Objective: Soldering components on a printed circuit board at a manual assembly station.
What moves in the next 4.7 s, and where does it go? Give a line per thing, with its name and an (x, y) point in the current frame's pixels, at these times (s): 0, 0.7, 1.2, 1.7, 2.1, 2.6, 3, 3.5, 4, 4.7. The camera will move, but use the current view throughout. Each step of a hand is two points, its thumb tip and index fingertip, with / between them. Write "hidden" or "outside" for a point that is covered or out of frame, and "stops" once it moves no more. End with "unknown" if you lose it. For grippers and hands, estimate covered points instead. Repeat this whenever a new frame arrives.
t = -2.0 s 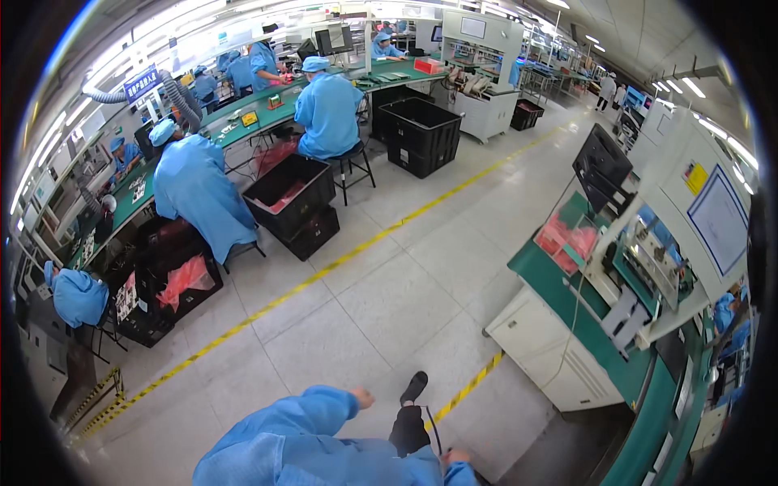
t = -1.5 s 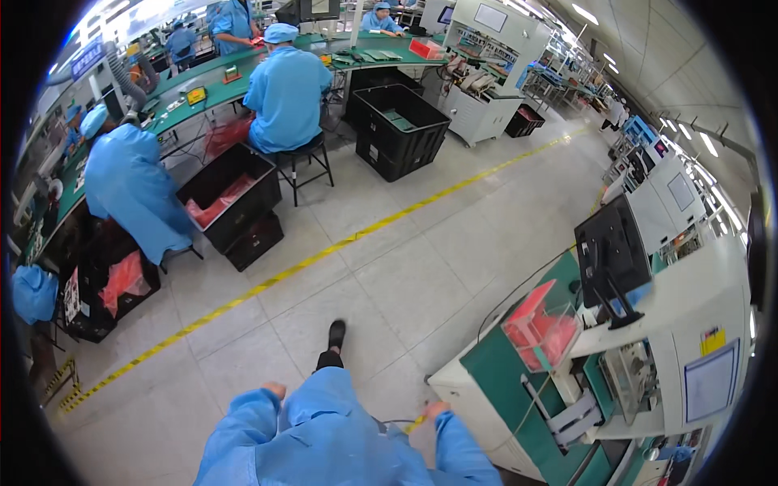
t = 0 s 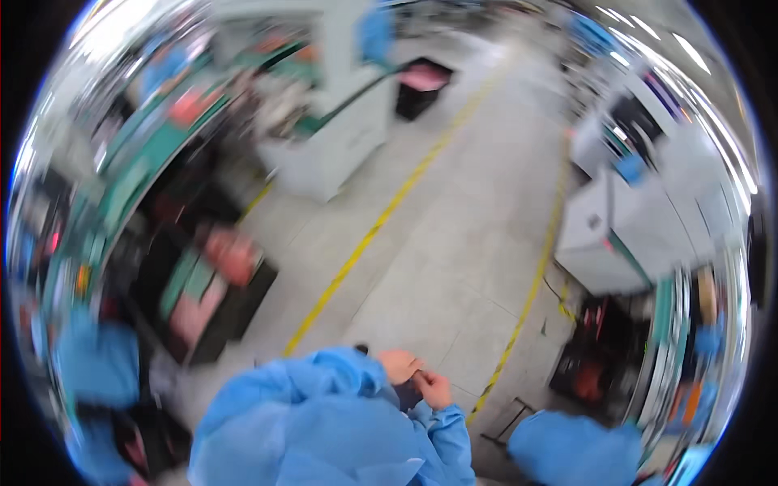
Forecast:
thin blue coiled cord with black end: hidden (490, 185) (536, 110) (537, 81) (548, 67) (545, 52) (542, 45) (540, 37) (552, 29) (534, 25)
left hand: (422, 367)/(409, 375) (491, 182)/(483, 190) (537, 106)/(531, 108) (537, 80)/(535, 83) (550, 68)/(547, 67) (537, 47)/(536, 47) (546, 42)/(545, 43) (536, 36)/(536, 36) (538, 27)/(538, 29) (536, 25)/(536, 27)
right hand: (415, 376)/(411, 379) (494, 182)/(492, 186) (538, 110)/(535, 113) (539, 81)/(537, 84) (550, 66)/(549, 69) (539, 49)/(539, 51) (547, 41)/(546, 43) (545, 37)/(544, 39) (556, 30)/(555, 30) (537, 26)/(536, 27)

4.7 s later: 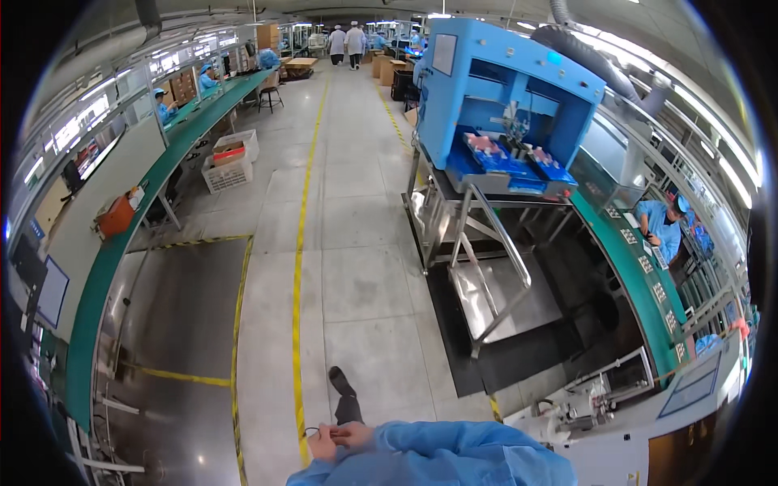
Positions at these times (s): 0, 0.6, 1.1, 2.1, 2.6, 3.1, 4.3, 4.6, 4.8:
thin blue coiled cord with black end: (312, 431) (377, 216) (365, 159) (354, 108) (376, 94) (380, 85) (384, 69) stops
left hand: (323, 420)/(335, 427) (364, 229)/(367, 235) (351, 179)/(349, 184) (358, 113)/(358, 115) (376, 92)/(375, 94) (380, 85)/(378, 87) (385, 68)/(384, 69) stops
right hand: (334, 437)/(332, 441) (361, 226)/(361, 231) (349, 170)/(351, 175) (359, 109)/(359, 110) (376, 93)/(377, 94) (381, 83)/(380, 85) (384, 69)/(384, 70) (409, 78)/(410, 79) (416, 79)/(417, 80)

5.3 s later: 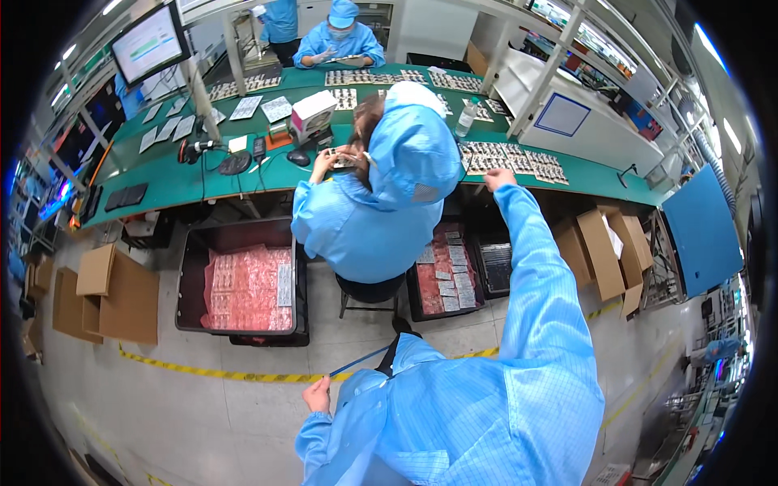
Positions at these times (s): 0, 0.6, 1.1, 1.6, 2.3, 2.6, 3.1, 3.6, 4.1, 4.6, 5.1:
thin blue coiled cord with black end: (353, 363) (359, 362) (360, 368) hidden hidden hidden (398, 316) (437, 326) (499, 307) (529, 251) (555, 191)
left hand: (327, 378)/(329, 380) (350, 368)/(353, 374) (356, 379)/(355, 385) (370, 382)/(371, 382) (372, 379)/(368, 392) (373, 366)/(369, 376) (406, 315)/(397, 320) (430, 325)/(424, 330) (497, 300)/(497, 301) (522, 267)/(521, 268) (499, 104)/(491, 97)
right hand: (484, 178)/(486, 175) (462, 158)/(462, 157) (448, 157)/(448, 157) (440, 161)/(440, 161) (455, 252)/(454, 252) (454, 323)/(457, 323) (400, 302)/(396, 308) (448, 318)/(445, 334) (499, 309)/(497, 318) (501, 280)/(497, 271) (596, 174)/(576, 172)

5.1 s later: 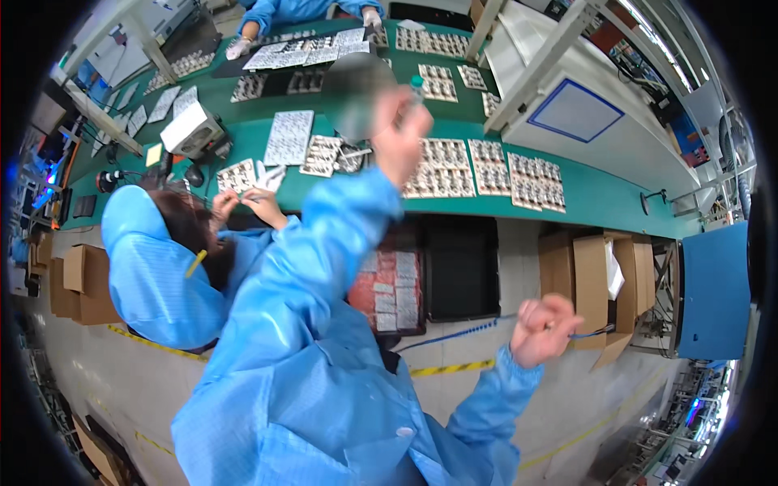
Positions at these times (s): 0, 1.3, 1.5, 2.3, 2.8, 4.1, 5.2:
black tray of circuit boards: (304, 53) (315, 89) (315, 85) (329, 68) (406, 122) (369, 93) hidden
thin blue coiled cord with black end: (474, 329) (415, 174) (408, 164) (406, 163) (462, 267) (413, 264) (68, 339)
left hand: (422, 113)/(410, 96) (231, 87)/(222, 93) (233, 87)/(226, 94) (232, 53)/(220, 63) (273, 86)/(268, 85) (306, 77)/(305, 77) outside
right hand: (581, 317)/(541, 299) (414, 78)/(417, 93) (407, 72)/(406, 87) (434, 67)/(430, 81) (526, 171)/(520, 175) (534, 229)/(527, 244) unknown

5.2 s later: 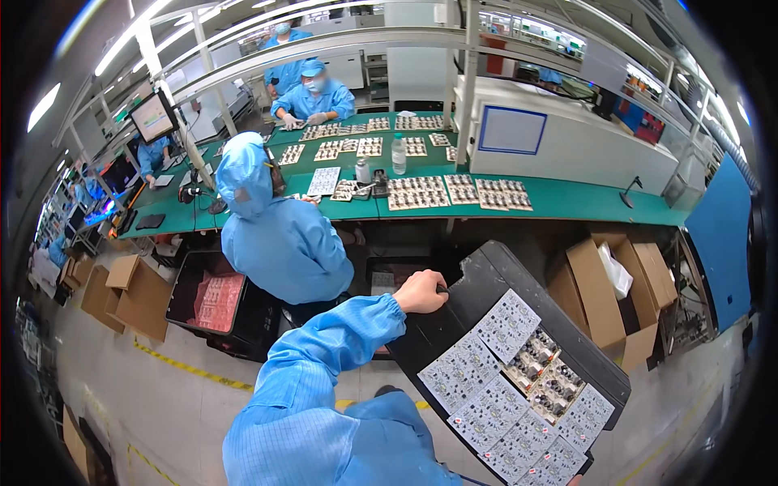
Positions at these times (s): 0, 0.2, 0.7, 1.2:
black tray of circuit boards: (508, 371) (492, 364) (445, 357) (398, 398)
thin blue coiled cord with black end: (468, 479) (428, 485) outside hidden
left hand: (443, 296)/(442, 290) (420, 271)/(421, 265) (365, 206)/(373, 206) (338, 107)/(358, 107)
right hand: (580, 474)/(565, 481) outside outside unknown

